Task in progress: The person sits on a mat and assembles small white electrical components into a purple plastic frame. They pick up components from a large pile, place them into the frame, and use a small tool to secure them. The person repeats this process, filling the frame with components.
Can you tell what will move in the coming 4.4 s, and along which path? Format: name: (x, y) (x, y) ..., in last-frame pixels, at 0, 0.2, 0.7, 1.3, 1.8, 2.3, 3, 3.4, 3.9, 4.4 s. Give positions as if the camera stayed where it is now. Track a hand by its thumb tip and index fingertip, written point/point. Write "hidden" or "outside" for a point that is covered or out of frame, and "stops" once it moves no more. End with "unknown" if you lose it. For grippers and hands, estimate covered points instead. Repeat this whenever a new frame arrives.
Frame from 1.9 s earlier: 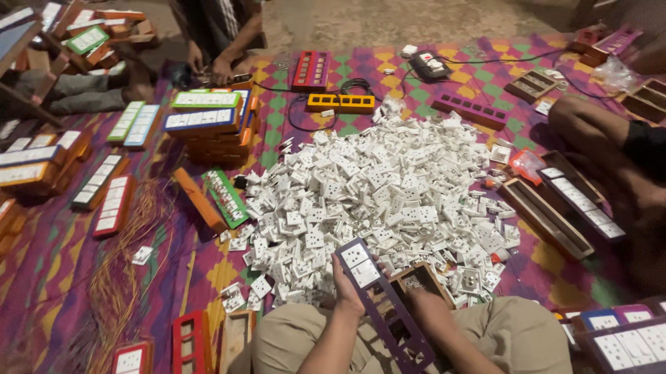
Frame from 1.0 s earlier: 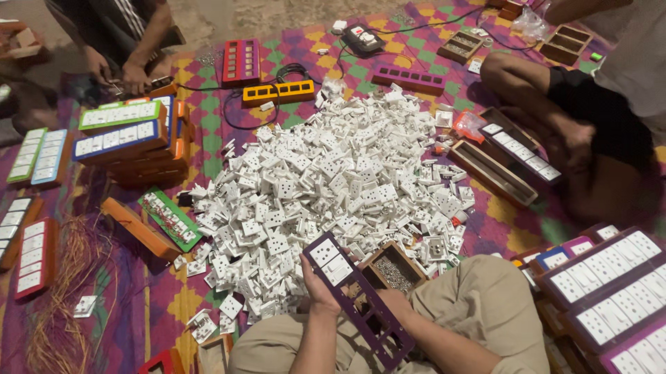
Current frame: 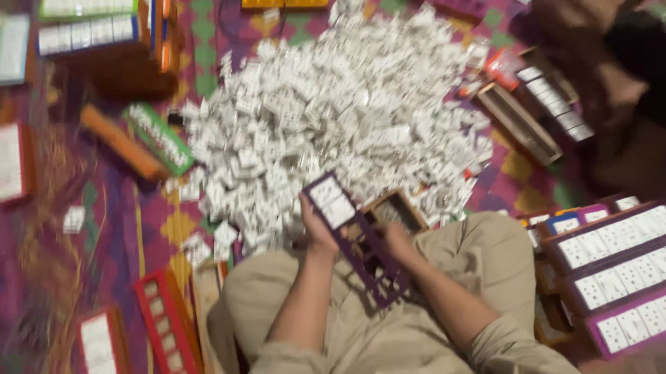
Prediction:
purple switchboard frame with two white modules: (357, 239) (356, 238) (360, 241) (355, 244) (356, 247) (354, 248) (354, 244) (345, 246) stops
left hand: (297, 193)/(335, 180) (302, 194)/(342, 185) (310, 194)/(348, 185) (309, 196)/(338, 179) (307, 198)/(340, 184) (311, 197)/(344, 184) (301, 193)/(337, 178) (295, 196)/(329, 185) stops
right hand: (368, 232)/(362, 227) (382, 214)/(379, 209) (366, 219)/(366, 214) (367, 230)/(361, 214) (364, 242)/(363, 219) (367, 234)/(366, 223) (375, 235)/(376, 227) (358, 249)/(368, 250) (360, 244)/(361, 238) (349, 254)/(355, 253)

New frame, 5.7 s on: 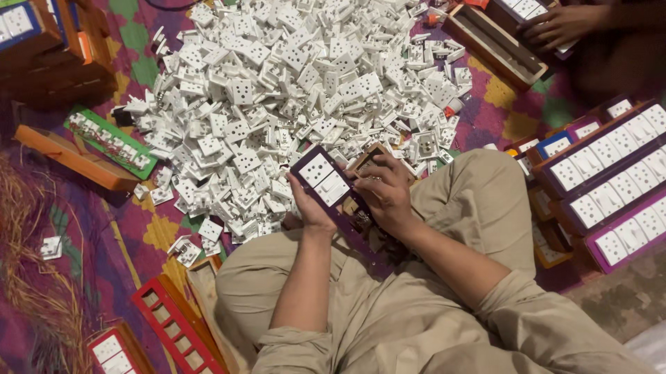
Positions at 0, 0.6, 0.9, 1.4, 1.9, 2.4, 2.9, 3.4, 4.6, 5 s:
purple switchboard frame with two white modules: (343, 213) (342, 215) (340, 215) (343, 215) (352, 190) (338, 198) (339, 219) (341, 217) (343, 208) (343, 209)
left hand: (286, 174)/(322, 155) (287, 176)/(318, 156) (283, 176)/(316, 158) (275, 177)/(311, 151) (314, 168)/(332, 157) (314, 173)/(332, 161) (313, 171)/(332, 163) (311, 163)/(330, 157) stops
right hand: (358, 190)/(358, 183) (354, 193)/(349, 188) (346, 206)/(344, 188) (355, 209)/(352, 207) (366, 203)/(365, 193) (344, 223)/(346, 206) (384, 178)/(382, 176) (368, 194)/(378, 191) (359, 186)/(354, 180) (367, 187)/(363, 180)

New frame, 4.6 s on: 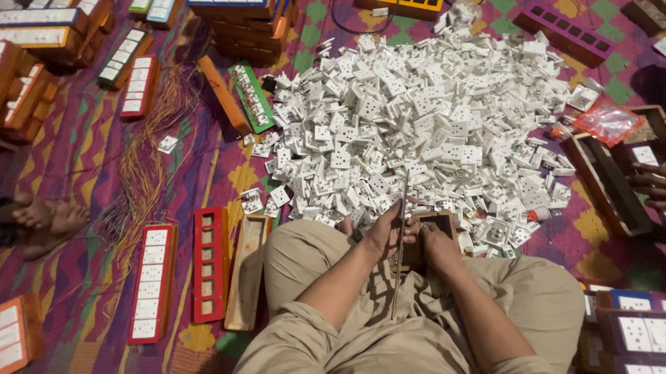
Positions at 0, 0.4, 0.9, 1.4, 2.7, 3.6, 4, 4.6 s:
purple switchboard frame with two white modules: (401, 245) (400, 246) (398, 255) (401, 251) (395, 256) (397, 261) (398, 262) (394, 268)
left hand: (400, 196)/(418, 200) (400, 195)/(418, 200) (400, 203)/(409, 215) (405, 199)/(409, 213) (401, 210)/(420, 211) (404, 222)/(413, 222) stops

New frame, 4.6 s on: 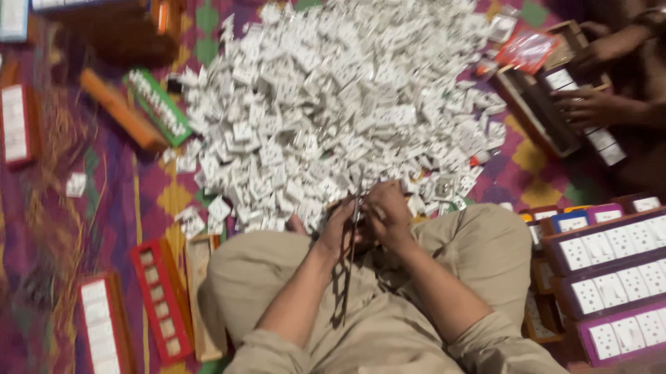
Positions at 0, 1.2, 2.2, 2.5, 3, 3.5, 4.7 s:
purple switchboard frame with two white modules: (352, 249) (353, 226) (349, 223) (343, 223) (323, 223) (326, 223) (340, 232)
left hand: (352, 201)/(365, 201) (353, 189)/(364, 192) (351, 191)/(362, 193) (339, 182)/(353, 182) (306, 175)/(326, 165) (316, 170)/(335, 170) (350, 192)/(356, 194)
right hand: (365, 205)/(368, 204) (363, 198)/(366, 192) (361, 201)/(365, 195) (362, 205)/(369, 199) (383, 265)/(385, 250) (395, 220)/(396, 216) (361, 204)/(361, 196)

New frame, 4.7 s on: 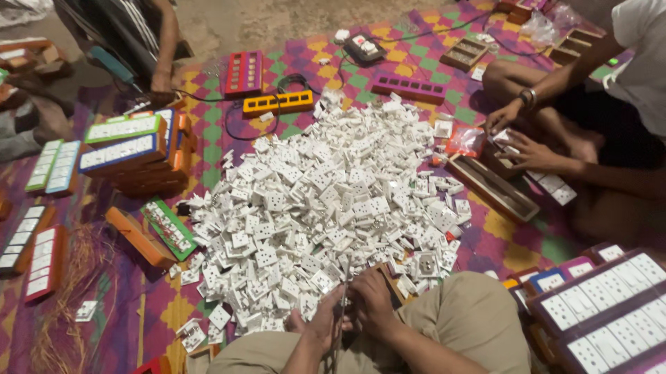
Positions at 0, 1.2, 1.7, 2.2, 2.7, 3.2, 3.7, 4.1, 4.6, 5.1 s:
purple switchboard frame with two white modules: (339, 327) (343, 336) (346, 342) (361, 314) (355, 317) (354, 311) (348, 320) (349, 325) (350, 333) (351, 333)
left hand: (342, 285)/(349, 286) (343, 291)/(355, 291) (342, 289)/(355, 286) (344, 292)/(339, 273) (346, 292)/(333, 276) (335, 277)/(333, 263) (328, 279)/(335, 280) (333, 287)/(339, 276) (338, 299)/(341, 276) (341, 299)/(343, 275)
right hand: (353, 295)/(351, 287) (361, 299)/(360, 295) (368, 299)/(364, 287) (368, 310)/(363, 291) (364, 317)/(360, 294) (380, 304)/(379, 302) (374, 290)/(374, 289) (355, 288)/(354, 283) (348, 300)/(350, 293) (350, 302)/(352, 297)

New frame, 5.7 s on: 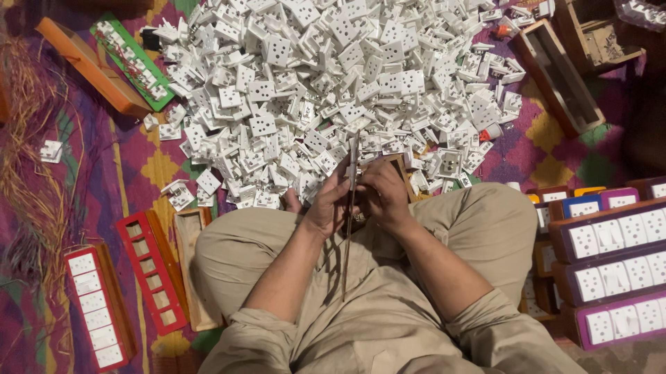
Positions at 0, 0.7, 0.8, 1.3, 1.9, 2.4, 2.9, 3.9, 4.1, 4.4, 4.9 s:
purple switchboard frame with two white modules: (349, 218) (353, 194) (354, 194) (352, 188) (361, 207) (344, 206) (349, 210) (350, 176) (350, 181) (350, 184) (350, 191)
left hand: (347, 182)/(352, 154) (353, 165)/(359, 142) (355, 164)/(363, 141) (353, 162)/(357, 138) (349, 170)/(352, 157) (332, 169)/(346, 161) (341, 173)/(347, 149) (350, 157)/(356, 132) (349, 158)/(354, 132) (349, 161)/(356, 135) (350, 163)/(355, 138)
right hand: (358, 187)/(362, 181) (363, 170)/(365, 169) (365, 167)/(366, 167) (360, 171)/(362, 167) (378, 193)/(380, 184) (381, 183)/(383, 181) (360, 176)/(357, 175) (356, 169)/(357, 164) (357, 171)/(360, 165) (359, 177)/(361, 168) (361, 179)/(362, 171)

